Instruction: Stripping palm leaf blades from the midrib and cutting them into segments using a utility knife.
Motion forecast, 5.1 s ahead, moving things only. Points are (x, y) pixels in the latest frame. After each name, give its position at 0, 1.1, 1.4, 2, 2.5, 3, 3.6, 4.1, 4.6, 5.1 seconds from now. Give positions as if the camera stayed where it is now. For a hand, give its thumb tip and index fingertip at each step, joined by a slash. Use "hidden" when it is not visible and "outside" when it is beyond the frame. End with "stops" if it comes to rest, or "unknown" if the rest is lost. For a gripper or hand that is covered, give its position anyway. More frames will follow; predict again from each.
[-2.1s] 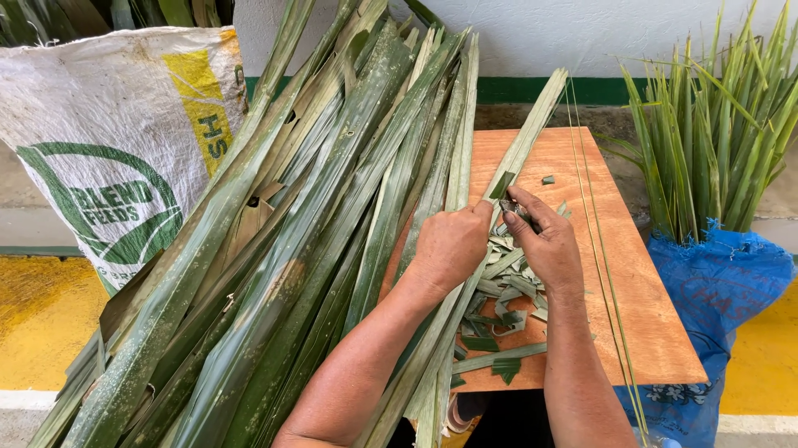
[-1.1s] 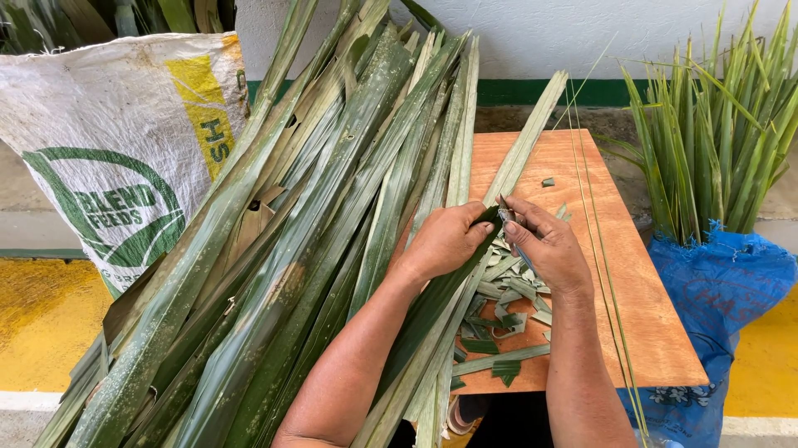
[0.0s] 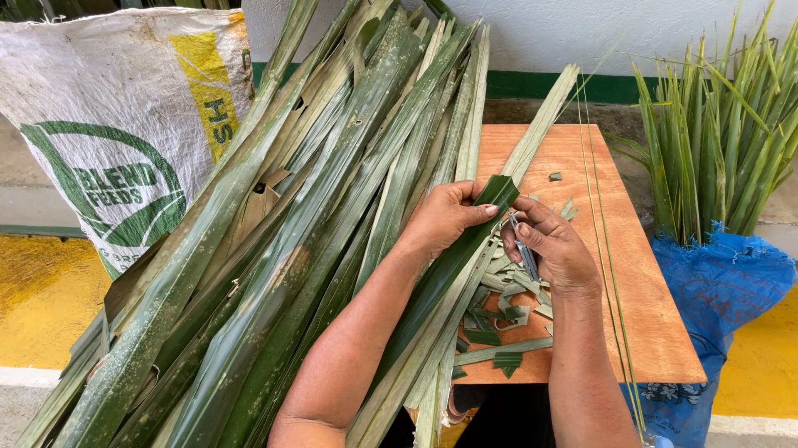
utility knife: (525, 249) (520, 223) (546, 216) (515, 249) (514, 246) (516, 243) (520, 217) (524, 212) (551, 220) (511, 220)
dark green palm leaf: (440, 280) (440, 282) (445, 286) (429, 313) (428, 314) (427, 314) (429, 313) (425, 314) stops
left hand: (497, 210)/(494, 209) (491, 219)/(494, 213) (497, 229)/(500, 221) (485, 216)/(480, 205) (480, 212)/(480, 212) (479, 209)/(479, 209) (487, 215)/(486, 212) (495, 209)/(489, 211) (495, 213)/(492, 216) (488, 213)/(487, 212)
right hand: (521, 224)/(503, 196) (504, 228)/(512, 195) (532, 210)/(539, 180) (508, 217)/(494, 204) (501, 218)/(497, 202) (502, 219)/(501, 196) (503, 219)/(507, 195) (509, 214)/(516, 188) (545, 201)/(550, 176) (502, 228)/(504, 198)

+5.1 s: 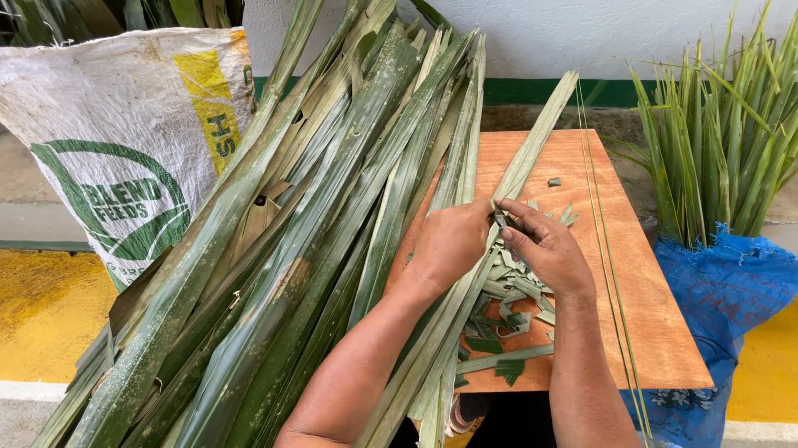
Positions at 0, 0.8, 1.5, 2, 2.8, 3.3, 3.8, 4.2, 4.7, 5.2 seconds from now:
utility knife: (510, 224) (515, 223) (519, 231) (526, 251) (526, 249) (522, 227) (546, 237) (522, 247) (517, 253) (517, 252)
dark green palm leaf: (424, 321) (427, 321) (438, 295) (439, 284) (437, 279) (436, 280) (439, 294) (428, 315) stops
left hand: (487, 217)/(485, 217) (485, 221)/(485, 219) (494, 225)/(487, 229) (501, 204)/(491, 194) (498, 207)/(492, 209) (502, 218)/(498, 218) (506, 222)/(499, 216) (487, 210)/(490, 206) stops
right hand: (501, 232)/(502, 203) (506, 227)/(507, 201) (511, 225)/(512, 198) (520, 222)/(505, 205) (521, 224)/(508, 197) (517, 226)/(516, 198) (539, 211)/(538, 186) (513, 222)/(506, 202) (505, 221)/(501, 201) (507, 219)/(502, 199)

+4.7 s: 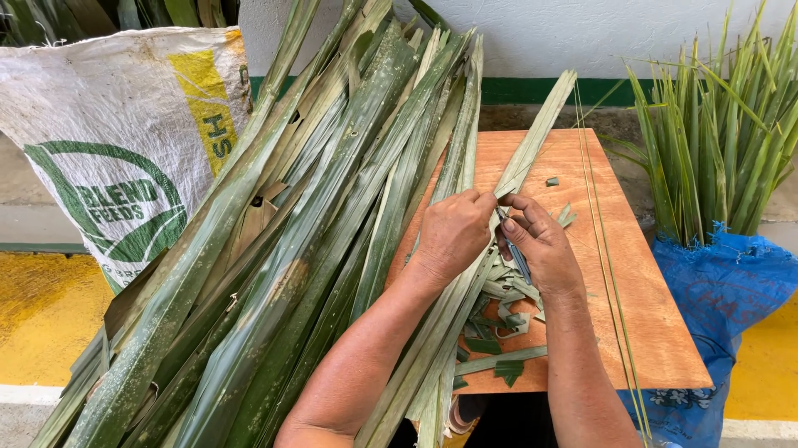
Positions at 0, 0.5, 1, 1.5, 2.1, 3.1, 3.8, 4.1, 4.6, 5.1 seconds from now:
utility knife: (516, 251) (516, 250) (518, 247) (519, 241) (524, 216) (528, 240) (527, 247) (525, 246) (526, 244) (516, 221)
dark green palm leaf: (428, 315) (428, 314) (429, 308) (427, 310) (432, 306) (438, 289) (439, 284) (437, 282) stops
left hand: (484, 211)/(486, 208) (487, 211)/(489, 206) (490, 201)/(488, 204) (484, 208)/(487, 207) (500, 214)/(493, 212) (489, 230)/(485, 222) (499, 212)/(498, 207) (499, 211)/(500, 206) (500, 207)/(500, 208) (492, 214)/(495, 214)
right hand: (504, 219)/(500, 200) (505, 217)/(500, 197) (505, 221)/(503, 197) (507, 220)/(506, 195) (506, 219)/(517, 191) (529, 212)/(510, 195) (528, 218)/(510, 199) (522, 218)/(506, 198) (520, 223)/(509, 196) (500, 223)/(505, 200)

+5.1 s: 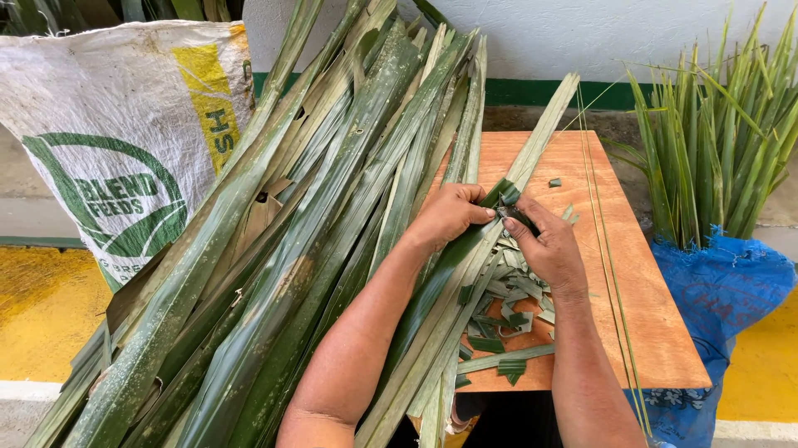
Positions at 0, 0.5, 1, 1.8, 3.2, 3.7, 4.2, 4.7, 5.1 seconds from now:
utility knife: (519, 219) (538, 213) (521, 251) (526, 217) (525, 224) (534, 243) (526, 248) stops
dark green palm leaf: (435, 279) (438, 287) (429, 317) (431, 313) (442, 289) (440, 282) (443, 285) (435, 282) (435, 281)
right hand: (503, 221)/(508, 198) (524, 212)/(524, 189) (512, 219)/(505, 202) (513, 216)/(514, 196) (510, 224)/(515, 198) (526, 214)/(517, 197) (525, 219)/(512, 201) (518, 225)/(508, 200) (515, 229)/(505, 202)

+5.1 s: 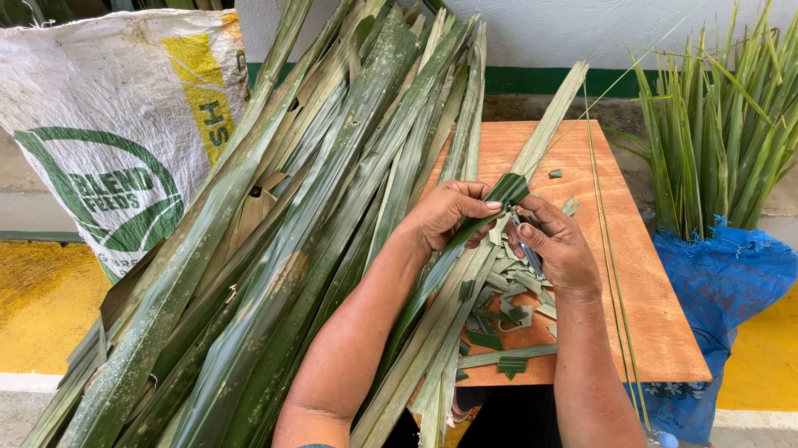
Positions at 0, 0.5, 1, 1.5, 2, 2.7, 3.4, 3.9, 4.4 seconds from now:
utility knife: (526, 244) (523, 221) (549, 210) (521, 245) (522, 247) (522, 223) (550, 216) (518, 216) (524, 215)
dark green palm leaf: (436, 276) (439, 279) (442, 283) (429, 311) (431, 310) (431, 312) (434, 299) (429, 309) (430, 314)
right hand: (518, 225)/(508, 196) (510, 221)/(511, 194) (538, 200)/(540, 177) (511, 215)/(505, 197) (512, 213)/(506, 193) (514, 213)/(514, 189) (544, 199)/(549, 176) (503, 221)/(509, 193) (509, 219)/(518, 191)

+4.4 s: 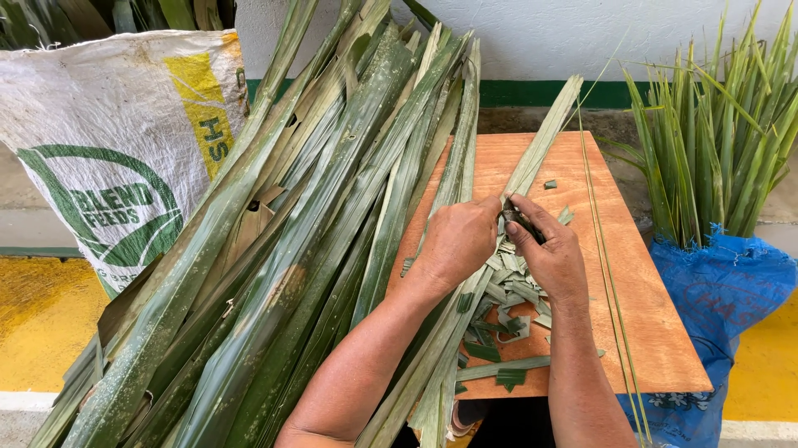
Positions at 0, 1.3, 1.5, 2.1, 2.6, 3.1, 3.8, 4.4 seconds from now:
utility knife: (519, 221) (531, 216) (540, 216) (531, 238) (560, 234) (520, 254) (518, 254) (518, 232)
dark green palm leaf: (429, 321) (431, 323) (433, 315) (443, 302) (446, 304) (435, 292) stops
left hand: (493, 215)/(491, 214) (493, 221)/(493, 219) (498, 219)/(497, 223) (499, 237)/(492, 238) (502, 245)/(497, 244) (489, 206)/(481, 194) (493, 217)/(493, 216) (496, 225)/(497, 224)
right hand: (505, 225)/(512, 198) (517, 219)/(525, 192) (532, 213)/(541, 187) (524, 214)/(526, 188) (570, 194)/(571, 172) (514, 228)/(502, 209) (512, 231)/(499, 204) (507, 235)/(505, 206)

